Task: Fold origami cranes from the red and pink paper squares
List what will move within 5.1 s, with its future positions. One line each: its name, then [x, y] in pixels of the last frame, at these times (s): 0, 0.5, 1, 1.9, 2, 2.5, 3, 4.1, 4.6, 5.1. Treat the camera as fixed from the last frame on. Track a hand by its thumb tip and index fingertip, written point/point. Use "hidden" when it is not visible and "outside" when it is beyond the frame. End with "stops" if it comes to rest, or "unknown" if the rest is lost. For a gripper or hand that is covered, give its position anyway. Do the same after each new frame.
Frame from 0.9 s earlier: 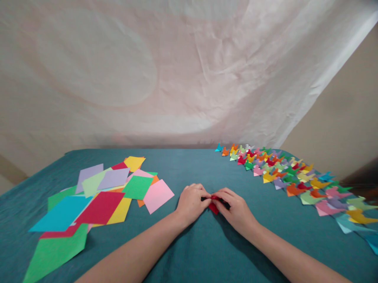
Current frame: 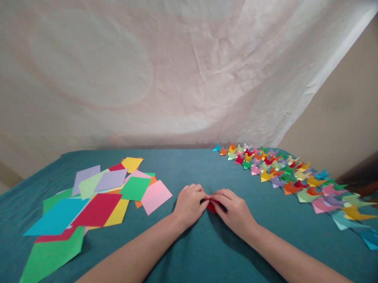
left hand: [209, 201]/[210, 201] [207, 201]/[210, 200] [210, 200]/[205, 203] [210, 200]/[206, 203] [210, 200]/[205, 202] [206, 203]/[209, 202] [204, 204]/[209, 202] [211, 211]/[212, 209] [210, 220]/[215, 216] [197, 208]/[203, 213]
right hand: [215, 202]/[209, 201] [215, 202]/[209, 202] [215, 204]/[209, 202] [214, 204]/[209, 203] [214, 204]/[208, 203] [214, 205]/[208, 203] [212, 210]/[208, 204] [221, 205]/[208, 203] [222, 203]/[209, 203] [219, 211]/[209, 205]

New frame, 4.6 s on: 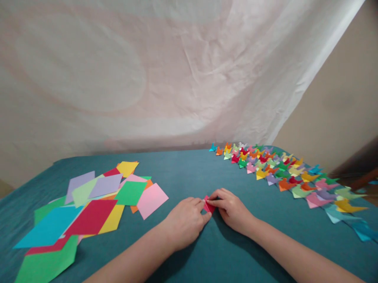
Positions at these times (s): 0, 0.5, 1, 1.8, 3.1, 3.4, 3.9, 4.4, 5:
folded red origami paper: [209, 205] [209, 204] [209, 203] [210, 204] [209, 202] [209, 200] [209, 198] [210, 196] [207, 199]
left hand: [206, 222]/[211, 217] [192, 210]/[199, 214] [203, 209]/[206, 212] [207, 215]/[210, 210] [207, 208]/[212, 191] [209, 205]/[212, 193] [206, 200]/[207, 202] [208, 204]/[211, 201] [207, 205]/[211, 200]
right hand: [218, 204]/[205, 204] [215, 212]/[205, 206] [222, 221]/[204, 210] [237, 216]/[210, 215] [212, 209]/[213, 200] [213, 204]/[213, 199] [215, 202]/[212, 202] [218, 200]/[218, 205] [212, 206]/[211, 205]

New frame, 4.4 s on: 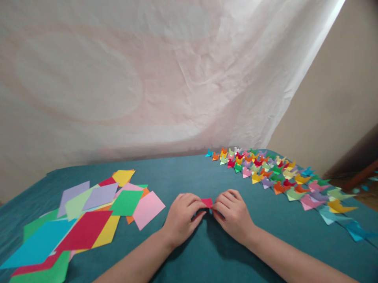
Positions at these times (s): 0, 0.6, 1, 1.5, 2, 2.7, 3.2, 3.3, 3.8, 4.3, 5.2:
folded red origami paper: [207, 203] [203, 206] [203, 206] [203, 207] [202, 207] [202, 207] [201, 206] stops
right hand: [214, 207]/[214, 212] [209, 213]/[208, 212] [217, 209]/[211, 207] [215, 209]/[209, 206] [215, 209]/[209, 207] [213, 212]/[207, 211] [210, 214]/[204, 209] [210, 214]/[203, 209] [214, 209]/[205, 210] [206, 200]/[202, 196] [202, 203]/[200, 202]

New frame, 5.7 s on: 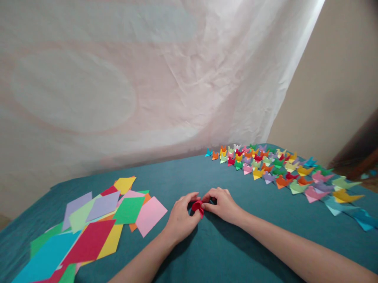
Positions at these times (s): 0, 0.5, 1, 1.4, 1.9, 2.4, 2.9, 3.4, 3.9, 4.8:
left hand: [199, 210]/[200, 195] [201, 206]/[204, 201] [201, 203]/[204, 201] [203, 204]/[206, 202] [202, 205]/[207, 204] [203, 206]/[208, 204] [203, 211]/[206, 204] [203, 210]/[207, 205] stops
right hand: [202, 205]/[203, 204] [202, 205]/[204, 204] [202, 205]/[204, 204] [202, 205]/[204, 205] [202, 204]/[204, 205] [204, 205]/[205, 207] [205, 204]/[207, 207] [211, 210]/[210, 210] [210, 212]/[208, 210] [211, 212]/[212, 211]

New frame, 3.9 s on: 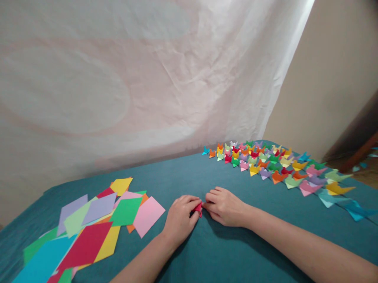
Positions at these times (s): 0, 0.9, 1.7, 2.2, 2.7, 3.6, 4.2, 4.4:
folded red origami paper: [198, 208] [200, 209] [198, 210] [198, 211] [199, 210] [198, 212] [197, 214] [197, 216]
left hand: [199, 210]/[205, 204] [200, 214]/[206, 204] [193, 210]/[205, 205] [194, 212]/[206, 205] [194, 212]/[204, 208] [191, 217]/[204, 206] [187, 226]/[201, 212] [187, 231]/[197, 217]
right hand: [207, 210]/[205, 209] [208, 210]/[209, 209] [210, 210]/[204, 210] [211, 209]/[203, 211] [211, 215]/[203, 219] [213, 205]/[201, 209] [206, 213]/[207, 217] [206, 215]/[206, 218]

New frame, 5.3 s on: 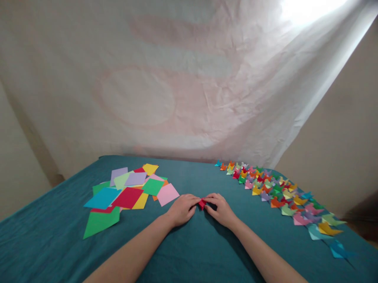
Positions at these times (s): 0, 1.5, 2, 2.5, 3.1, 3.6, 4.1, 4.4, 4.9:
left hand: [196, 208]/[204, 202] [199, 201]/[202, 203] [199, 202]/[203, 202] [204, 199]/[203, 199] stops

